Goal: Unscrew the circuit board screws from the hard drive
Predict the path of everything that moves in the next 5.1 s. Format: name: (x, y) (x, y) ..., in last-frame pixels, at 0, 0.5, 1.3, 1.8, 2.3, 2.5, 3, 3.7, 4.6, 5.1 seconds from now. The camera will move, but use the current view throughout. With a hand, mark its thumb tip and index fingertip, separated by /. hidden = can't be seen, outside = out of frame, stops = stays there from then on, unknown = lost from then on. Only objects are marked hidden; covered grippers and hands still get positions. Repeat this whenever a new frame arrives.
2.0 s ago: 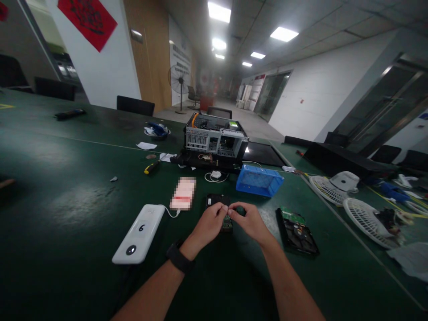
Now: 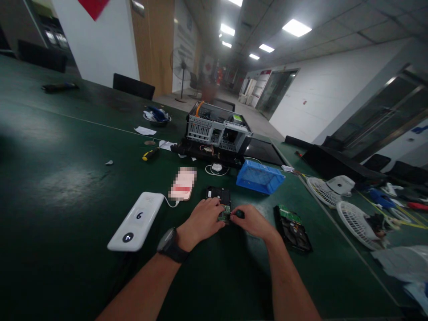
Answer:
green and black screwdriver: (238, 214) (238, 214) (256, 211) (256, 209) (252, 210) (251, 209) (249, 210) (242, 207) (244, 205) (241, 202)
left hand: (225, 223)/(226, 213) (225, 223)/(227, 212) (226, 223)/(227, 212) (225, 210)/(229, 206) (224, 210)/(230, 207) (225, 211)/(229, 208) (225, 211)/(230, 208) (240, 212)/(245, 210) (241, 213)/(248, 205) (239, 212)/(248, 200)
right hand: (233, 216)/(232, 217) (234, 215)/(232, 217) (263, 196)/(258, 204) (262, 196)/(258, 205) (252, 200)/(250, 208) (251, 200)/(250, 207) (248, 201)/(247, 207) (243, 200)/(241, 201) (245, 200)/(242, 194) (247, 200)/(243, 188)

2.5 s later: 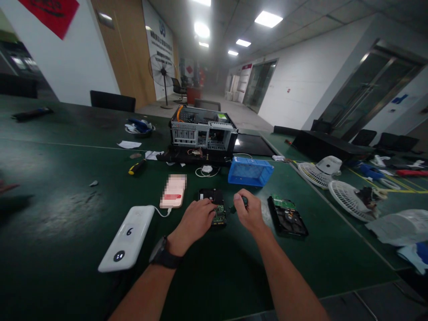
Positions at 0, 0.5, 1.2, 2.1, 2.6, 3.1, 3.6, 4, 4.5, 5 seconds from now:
green and black screwdriver: (238, 205) (237, 206) (230, 204) (231, 202) (228, 200) (230, 202) stops
left hand: (215, 211)/(220, 207) (215, 211)/(221, 208) (230, 210)/(234, 206) (230, 210)/(235, 201) (228, 209)/(235, 196) (227, 209)/(234, 201) (227, 210)/(232, 205) stops
right hand: (237, 196)/(237, 203) (235, 197)/(235, 203) (229, 197)/(228, 198) (231, 197)/(228, 191) (233, 197)/(228, 186) (231, 198)/(228, 189) (230, 199)/(228, 192) (231, 199)/(228, 191) (230, 199)/(226, 196) (231, 201)/(229, 190)

